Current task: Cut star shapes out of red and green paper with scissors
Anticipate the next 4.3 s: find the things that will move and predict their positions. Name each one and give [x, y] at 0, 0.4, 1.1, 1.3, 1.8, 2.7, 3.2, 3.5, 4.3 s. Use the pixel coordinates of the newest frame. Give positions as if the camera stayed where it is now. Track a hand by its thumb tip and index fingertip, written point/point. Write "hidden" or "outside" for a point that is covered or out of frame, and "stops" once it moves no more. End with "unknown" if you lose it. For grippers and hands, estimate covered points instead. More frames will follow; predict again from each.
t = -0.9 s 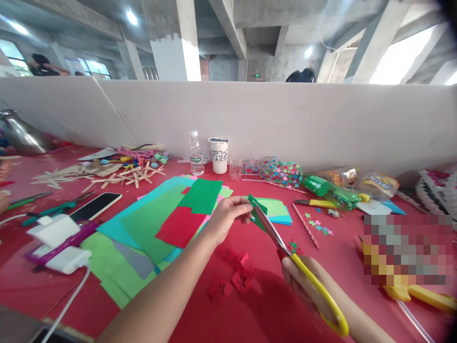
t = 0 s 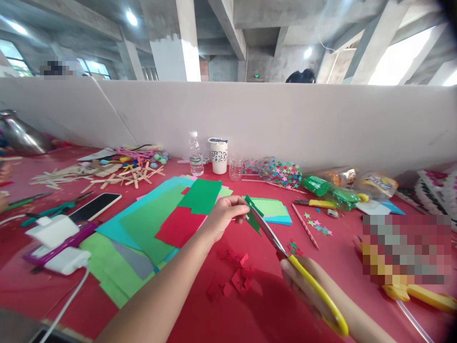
yellow-handled scissors: [293, 259] [293, 259] [295, 259] [294, 258] [294, 257] [294, 258] [294, 259] [294, 259] [305, 247]
small green paper with star cutouts: [254, 214] [254, 213] [258, 214] [259, 214] [265, 215] [267, 214] [267, 214] [267, 214] [268, 223]
left hand: [249, 209]/[246, 211] [250, 208]/[248, 211] [252, 207]/[250, 210] [254, 207]/[253, 212] [255, 209]/[255, 213] [253, 210]/[253, 214] [253, 210]/[251, 215] [253, 210]/[250, 215] [257, 216]/[256, 221]
right hand: [277, 256]/[292, 285] [279, 256]/[292, 285] [282, 256]/[289, 284] [282, 257]/[288, 284] [282, 256]/[286, 283] [281, 256]/[288, 283] [277, 255]/[288, 283] [278, 254]/[291, 283] [287, 246]/[297, 265]

